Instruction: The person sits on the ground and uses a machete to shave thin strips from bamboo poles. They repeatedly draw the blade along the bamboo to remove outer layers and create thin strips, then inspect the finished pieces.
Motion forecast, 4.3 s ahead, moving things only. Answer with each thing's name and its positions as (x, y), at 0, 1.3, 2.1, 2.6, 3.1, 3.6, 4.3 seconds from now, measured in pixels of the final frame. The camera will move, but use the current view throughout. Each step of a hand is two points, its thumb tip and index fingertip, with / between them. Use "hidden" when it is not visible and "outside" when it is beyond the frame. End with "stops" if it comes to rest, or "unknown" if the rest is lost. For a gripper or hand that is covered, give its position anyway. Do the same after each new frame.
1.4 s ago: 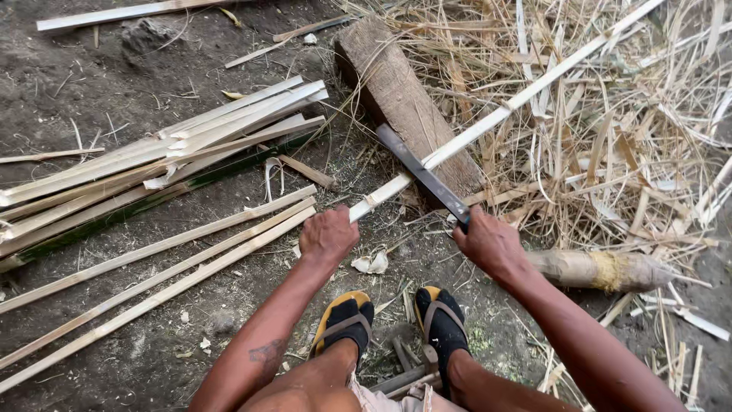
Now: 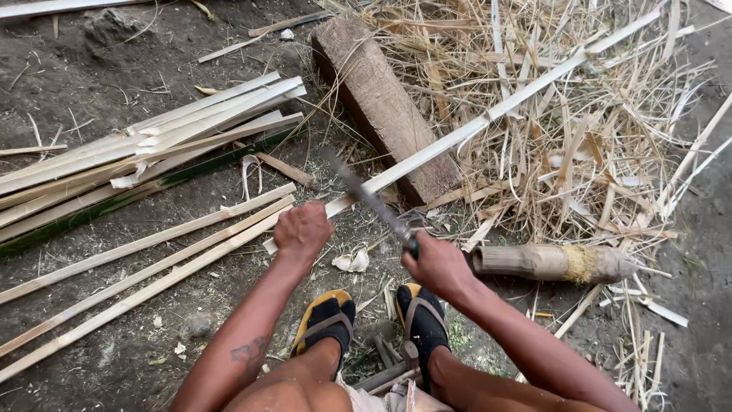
machete with dark handle: (373, 203) (411, 182) (441, 164) (399, 189) (368, 216) (405, 190) (440, 164)
long pale bamboo strip: (467, 132) (406, 165) (383, 174) (346, 195) (339, 197) (306, 215) (303, 218)
left hand: (318, 219)/(312, 228) (308, 225)/(301, 230) (278, 227)/(267, 238) (297, 220)/(287, 220) (317, 213)/(309, 221) (279, 232)/(278, 239) (285, 234)/(278, 236)
right hand: (414, 243)/(424, 240) (439, 225)/(446, 223) (445, 220)/(462, 222) (437, 224)/(448, 220) (420, 243)/(429, 236) (443, 233)/(447, 233) (452, 215)/(467, 213)

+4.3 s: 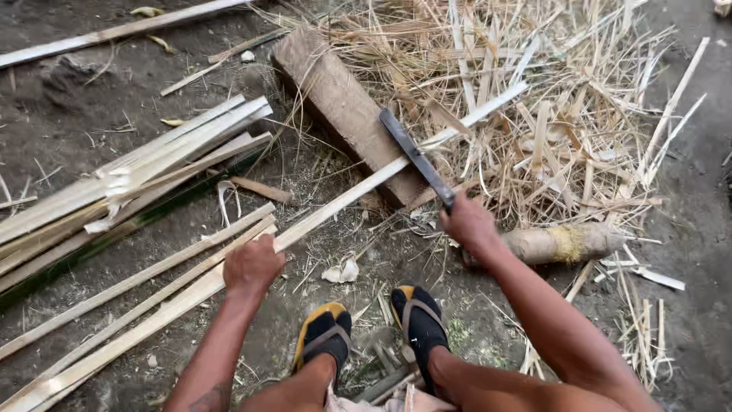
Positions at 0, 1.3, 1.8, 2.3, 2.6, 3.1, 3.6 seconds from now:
machete with dark handle: (420, 162) (441, 154) (376, 157) (378, 157) (326, 163) (369, 180) (409, 174)
long pale bamboo strip: (292, 235) (263, 235) (186, 39) (175, 97) (169, 104) (171, 132) (155, 134)
left hand: (275, 253)/(269, 255) (367, 212)/(357, 203) (168, 7)/(197, 29) (262, 85)/(281, 106) (216, 83)/(240, 104) (195, 99)/(219, 124) (169, 107)/(189, 131)
right hand: (439, 211)/(453, 207) (451, 204)/(467, 200) (390, 210)/(410, 213) (382, 211)/(382, 211) (376, 218)/(378, 214) (395, 227)/(394, 224) (410, 213)/(418, 216)

